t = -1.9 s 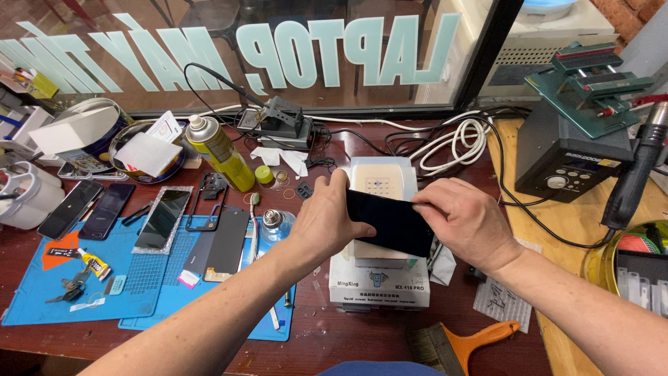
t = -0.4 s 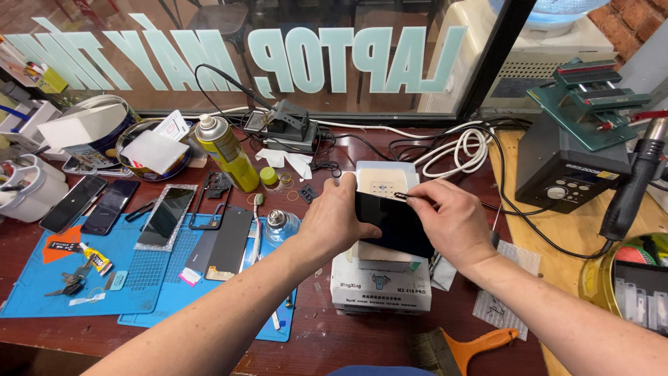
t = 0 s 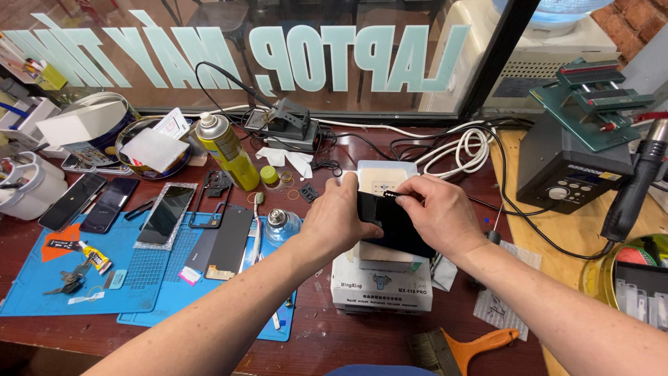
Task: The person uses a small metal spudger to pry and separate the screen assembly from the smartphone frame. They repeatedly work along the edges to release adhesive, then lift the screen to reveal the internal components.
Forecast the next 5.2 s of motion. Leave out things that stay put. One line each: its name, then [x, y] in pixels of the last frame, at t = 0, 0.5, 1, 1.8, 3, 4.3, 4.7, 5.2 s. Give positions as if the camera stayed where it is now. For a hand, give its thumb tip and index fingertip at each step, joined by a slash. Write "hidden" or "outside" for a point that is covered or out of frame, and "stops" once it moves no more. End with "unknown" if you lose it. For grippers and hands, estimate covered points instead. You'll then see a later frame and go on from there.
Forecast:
small metal razor blade: [394, 194] [392, 190] [391, 193] [371, 192] [357, 188] [391, 195] [390, 194] [389, 182]
left hand: [378, 237]/[351, 191] [378, 238]/[351, 193] [379, 237]/[351, 192] [364, 219]/[342, 204] [365, 219]/[344, 199] [366, 221]/[343, 205] [366, 221]/[344, 204] [367, 219]/[338, 201]
right hand: [401, 198]/[402, 193] [400, 196]/[401, 191] [400, 197]/[400, 193] [377, 196]/[377, 192] [364, 193]/[364, 186] [397, 201]/[399, 197] [397, 200]/[399, 196] [393, 189]/[398, 184]

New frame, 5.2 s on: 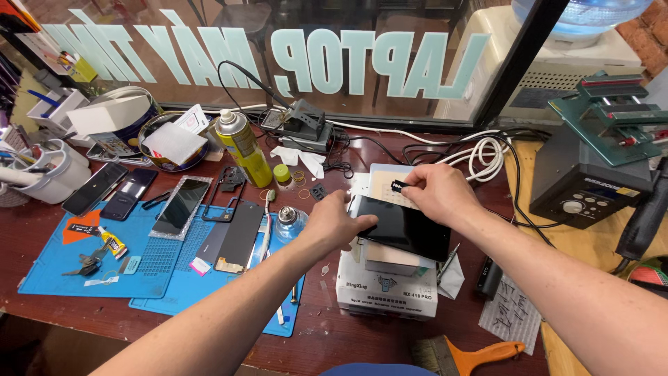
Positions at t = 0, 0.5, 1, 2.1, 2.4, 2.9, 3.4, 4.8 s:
black smartphone: [401, 227] [387, 226] [387, 226] [394, 224] [406, 216] [374, 222] stops
small metal razor blade: [400, 186] [322, 178] [288, 202] [480, 204] [477, 205] [417, 201] [417, 202] [406, 198]
left hand: [375, 221]/[348, 201] [301, 234]/[295, 235] [260, 219]/[258, 221] [378, 252]/[384, 210] [398, 243]/[389, 199] [381, 256]/[353, 217] stops
right hand: [404, 194]/[409, 189] [330, 185]/[331, 179] [295, 205]/[297, 203] [482, 209]/[483, 212] [477, 212]/[477, 213] [420, 206]/[424, 203] [419, 208]/[425, 205] [409, 204]/[413, 201]

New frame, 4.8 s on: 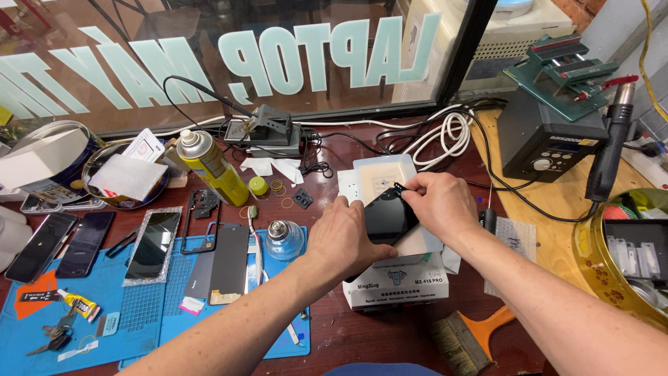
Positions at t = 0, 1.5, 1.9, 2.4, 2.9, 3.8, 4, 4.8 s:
small metal razor blade: [401, 189] [410, 196] [414, 195] [414, 195] [428, 178] [404, 199] [404, 199] [408, 194]
left hand: [393, 257]/[356, 221] [390, 254]/[356, 222] [391, 255]/[355, 222] [392, 255]/[356, 222] [377, 249]/[368, 206] [375, 249]/[373, 210] [375, 249]/[373, 210] [376, 239]/[376, 213]
right hand: [405, 194]/[408, 190] [416, 204]/[418, 199] [415, 202]/[419, 202] [415, 201]/[417, 200] [439, 182]/[441, 175] [416, 203]/[414, 194] stops

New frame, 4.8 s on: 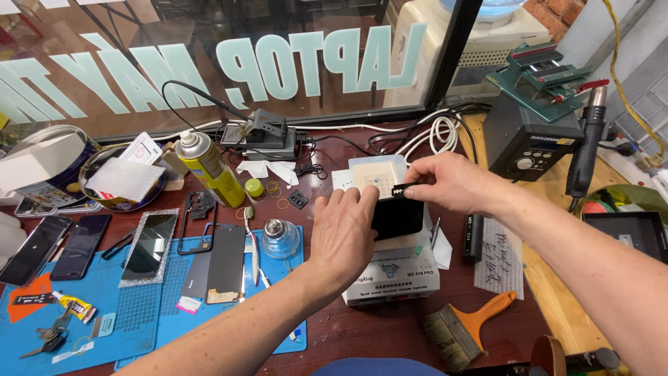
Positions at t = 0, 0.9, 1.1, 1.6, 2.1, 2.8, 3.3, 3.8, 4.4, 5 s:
black smartphone: [380, 218] [377, 206] [380, 206] [383, 196] [392, 201] [383, 207] stops
small metal razor blade: [402, 190] [446, 174] [433, 171] [439, 197] [427, 187] hidden hidden hidden hidden hidden
left hand: [371, 231]/[371, 206] [376, 209]/[363, 185] [381, 208]/[370, 185] [391, 223]/[374, 187] [404, 228]/[377, 189] [243, 254]/[241, 254] [234, 259]/[229, 270] [235, 278]/[233, 278] [310, 264]/[307, 267] [356, 232]/[346, 245]
right hand: [409, 195]/[408, 190] [449, 177]/[451, 170] [438, 177]/[438, 170] [446, 200]/[446, 200] [435, 192]/[434, 191] [409, 122]/[407, 130] [343, 168]/[344, 166] [360, 175]/[363, 172] [400, 197]/[401, 190] [446, 255]/[444, 255]

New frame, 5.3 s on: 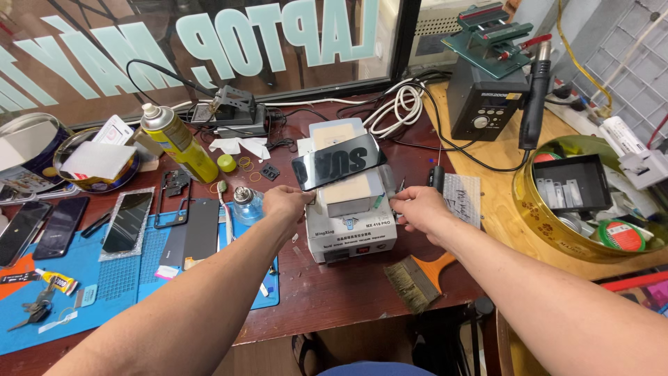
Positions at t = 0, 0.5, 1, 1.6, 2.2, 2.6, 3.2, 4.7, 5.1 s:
left hand: [314, 193]/[304, 199] [314, 197]/[303, 203] [310, 198]/[299, 204] [289, 162]/[285, 161] [290, 163]/[289, 161] [286, 159]/[304, 146] [292, 157]/[291, 149] [285, 92]/[288, 85] [313, 79]/[304, 40]
right hand: [390, 201]/[392, 204] [378, 188]/[381, 187] [382, 178]/[382, 185] [396, 161]/[396, 162] [403, 162]/[400, 167] [401, 164]/[400, 168] [399, 164]/[398, 168] [349, 88]/[352, 89] [319, 60]/[319, 60]

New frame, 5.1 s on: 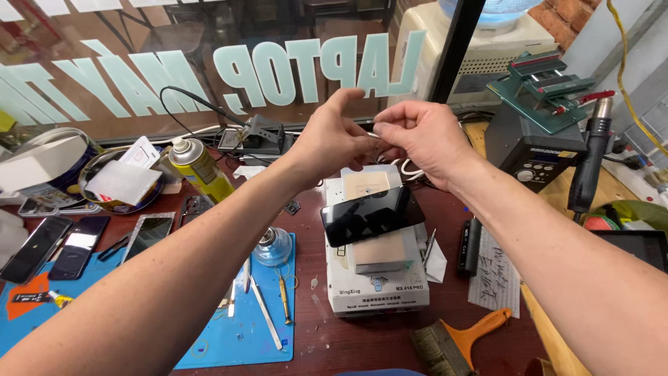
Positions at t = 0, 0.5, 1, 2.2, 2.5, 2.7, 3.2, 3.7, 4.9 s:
black smartphone: [373, 216] [373, 216] [393, 212] [391, 213] [390, 213] [388, 212] [385, 212] [373, 198] [372, 194]
left hand: [370, 143]/[361, 99] [381, 187]/[365, 165] [374, 222]/[359, 195] [373, 225]/[363, 201] [371, 225]/[362, 200] [371, 225]/[361, 200] [369, 225]/[358, 200] [353, 202]/[341, 186] [370, 197]/[368, 178]
right hand: [378, 124]/[376, 121] [401, 172]/[393, 166] [412, 168]/[408, 163] [412, 197]/[417, 193] [408, 197]/[414, 192] [406, 197]/[412, 190] [404, 192]/[411, 188] [390, 186]/[395, 181] [395, 169]/[391, 163]

